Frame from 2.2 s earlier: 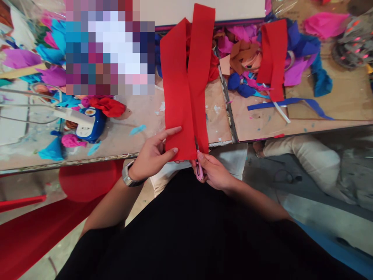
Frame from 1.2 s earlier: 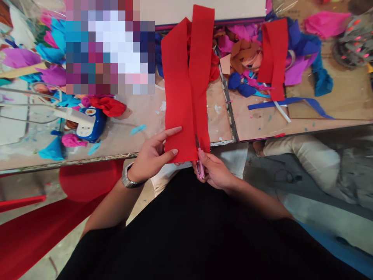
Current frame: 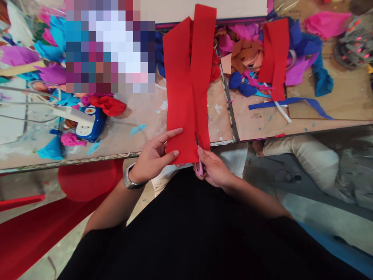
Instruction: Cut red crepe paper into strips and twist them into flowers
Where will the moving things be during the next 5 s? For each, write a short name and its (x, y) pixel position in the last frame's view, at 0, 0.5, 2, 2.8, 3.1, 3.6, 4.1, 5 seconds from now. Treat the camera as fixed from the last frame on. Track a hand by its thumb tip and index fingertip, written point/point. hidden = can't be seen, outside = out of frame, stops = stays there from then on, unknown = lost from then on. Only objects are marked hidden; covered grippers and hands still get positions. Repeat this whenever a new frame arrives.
long red crepe paper sheet: (186, 97) (187, 98) (186, 100) (186, 104) (185, 104) (186, 106) stops
left hand: (181, 153)/(184, 130) (182, 155)/(185, 131) (182, 148)/(186, 131) (187, 153)/(188, 132) (187, 153)/(187, 131) (188, 156)/(188, 134) stops

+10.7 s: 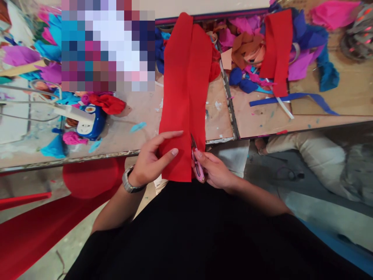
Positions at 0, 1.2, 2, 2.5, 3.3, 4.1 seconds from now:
long red crepe paper sheet: (184, 104) (199, 107) (200, 113) (201, 115) (199, 113) (198, 113)
pink-handled scissors: (196, 159) (238, 149) (230, 171) (215, 162) (213, 158) (213, 157)
left hand: (179, 151)/(182, 133) (192, 150)/(187, 142) (197, 161)/(194, 140) (197, 162)/(194, 141) stops
right hand: (195, 148)/(191, 165) (247, 140)/(228, 153) (232, 166)/(222, 177) (215, 157)/(205, 169) (213, 150)/(207, 163) (212, 150)/(205, 162)

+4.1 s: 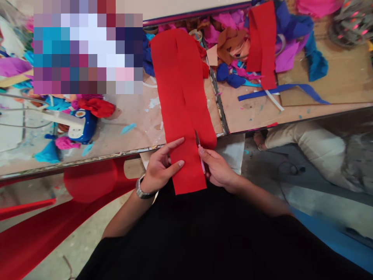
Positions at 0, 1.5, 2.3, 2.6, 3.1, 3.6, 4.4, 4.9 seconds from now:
long red crepe paper sheet: (183, 110) (182, 111) (183, 112) (181, 112) (181, 113) (180, 114) (180, 115) (180, 119)
left hand: (185, 162)/(182, 140) (184, 162)/(181, 139) (185, 166)/(183, 142) (184, 166)/(183, 143) (184, 167)/(183, 143) (184, 168)/(183, 143) (184, 169)/(183, 144) (184, 176)/(184, 149)
right hand: (198, 146)/(194, 159) (197, 145)/(195, 159) (196, 140)/(196, 156) (194, 139)/(195, 156) (194, 140)/(196, 157) (194, 141)/(194, 156) (193, 141)/(195, 156) (195, 137)/(196, 156)

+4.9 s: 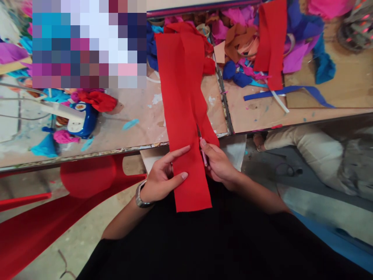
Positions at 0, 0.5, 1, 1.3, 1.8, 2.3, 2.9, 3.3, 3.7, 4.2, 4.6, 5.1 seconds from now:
long red crepe paper sheet: (185, 117) (185, 114) (188, 109) (188, 109) (184, 114) stops
pink-handled scissors: (202, 147) (204, 150) (204, 153) (205, 155) (204, 153) (203, 150) (201, 144) (201, 144) (201, 145) stops
left hand: (188, 175)/(188, 148) (183, 167)/(183, 140) (183, 145)/(179, 117) (190, 147)/(188, 124) (190, 151)/(182, 123) (189, 152)/(182, 124) (190, 152)/(181, 124) (190, 152)/(181, 124) (190, 154)/(182, 124) (189, 155)/(181, 126) (189, 155)/(182, 126) (190, 158)/(182, 128)
right hand: (202, 136)/(200, 155) (201, 139)/(202, 158) (203, 146)/(198, 161) (204, 147)/(199, 162) (202, 147)/(198, 161) (202, 146)/(193, 155) (202, 145)/(194, 158) (200, 145)/(196, 158) (201, 145)/(195, 158) (198, 144)/(193, 155) (199, 144)/(197, 159) (198, 141)/(194, 155)

